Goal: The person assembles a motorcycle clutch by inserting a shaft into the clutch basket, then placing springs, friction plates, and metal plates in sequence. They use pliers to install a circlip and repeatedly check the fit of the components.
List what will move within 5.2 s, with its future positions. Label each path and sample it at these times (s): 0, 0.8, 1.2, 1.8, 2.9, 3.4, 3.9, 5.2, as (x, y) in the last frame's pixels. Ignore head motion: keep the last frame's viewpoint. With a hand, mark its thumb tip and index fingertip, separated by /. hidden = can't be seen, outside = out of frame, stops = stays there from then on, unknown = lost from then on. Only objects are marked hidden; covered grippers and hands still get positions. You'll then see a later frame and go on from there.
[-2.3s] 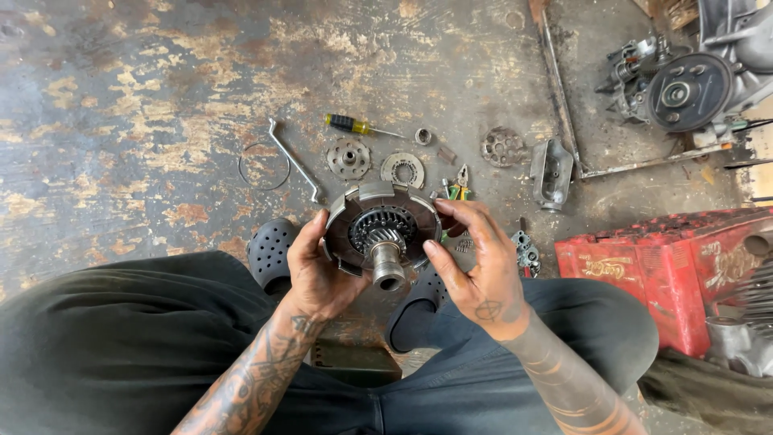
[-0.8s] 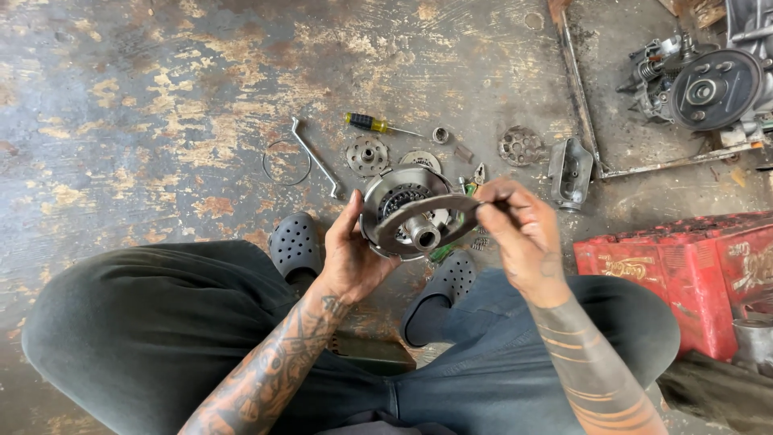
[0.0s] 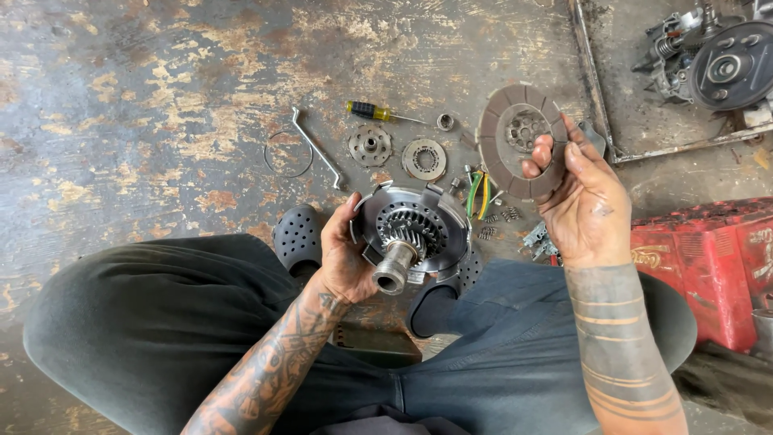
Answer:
metal clutch basket with geared shaft: (409, 232) (348, 140) (337, 160) (361, 175) (358, 196) (351, 198) (347, 201) (344, 197)
brown friction plate ring: (523, 143) (468, 100) (441, 150) (445, 95) (598, 176) (624, 185) (622, 178) (564, 112)
left hand: (357, 195)/(395, 200) (296, 142)/(332, 122) (286, 149)/(311, 145) (315, 163)/(338, 156) (314, 185)/(341, 168) (307, 188)/(332, 171) (302, 191)/(329, 175) (293, 185)/(324, 175)
right hand: (573, 145)/(565, 118) (492, 99)/(495, 90) (459, 153)/(465, 157) (466, 114)/(468, 106) (558, 167)/(550, 134) (567, 158)/(564, 143) (557, 150)/(563, 148) (537, 122)/(527, 104)

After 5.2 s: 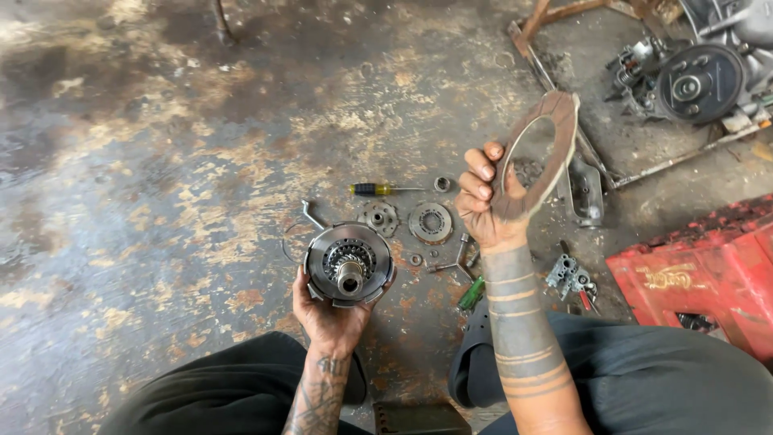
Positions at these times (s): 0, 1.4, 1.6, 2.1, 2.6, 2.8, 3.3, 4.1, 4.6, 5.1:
metal clutch basket with geared shaft: (349, 262) (309, 257) (309, 255) (302, 246) (331, 244) (348, 250) (370, 268) (361, 261) (333, 265) (341, 263)
brown friction plate ring: (535, 155) (444, 143) (442, 141) (466, 149) (463, 184) (467, 184) (462, 183) (455, 191) (444, 207) (432, 219)
left hand: (299, 262)/(328, 244) (257, 266)/(285, 246) (258, 263)/(285, 245) (249, 252)/(284, 234) (272, 240)/(310, 225) (311, 249)/(330, 245) (336, 264)/(354, 265) (341, 262)/(350, 256) (335, 289)/(301, 268) (317, 268)/(326, 260)
right hand: (513, 168)/(499, 153) (476, 153)/(476, 153) (476, 146)/(477, 144) (486, 156)/(483, 157) (488, 187)/(489, 194) (491, 190)/(494, 196) (488, 186)/(490, 190) (482, 192)/(483, 196) (468, 216)/(472, 218) (450, 234)/(454, 232)

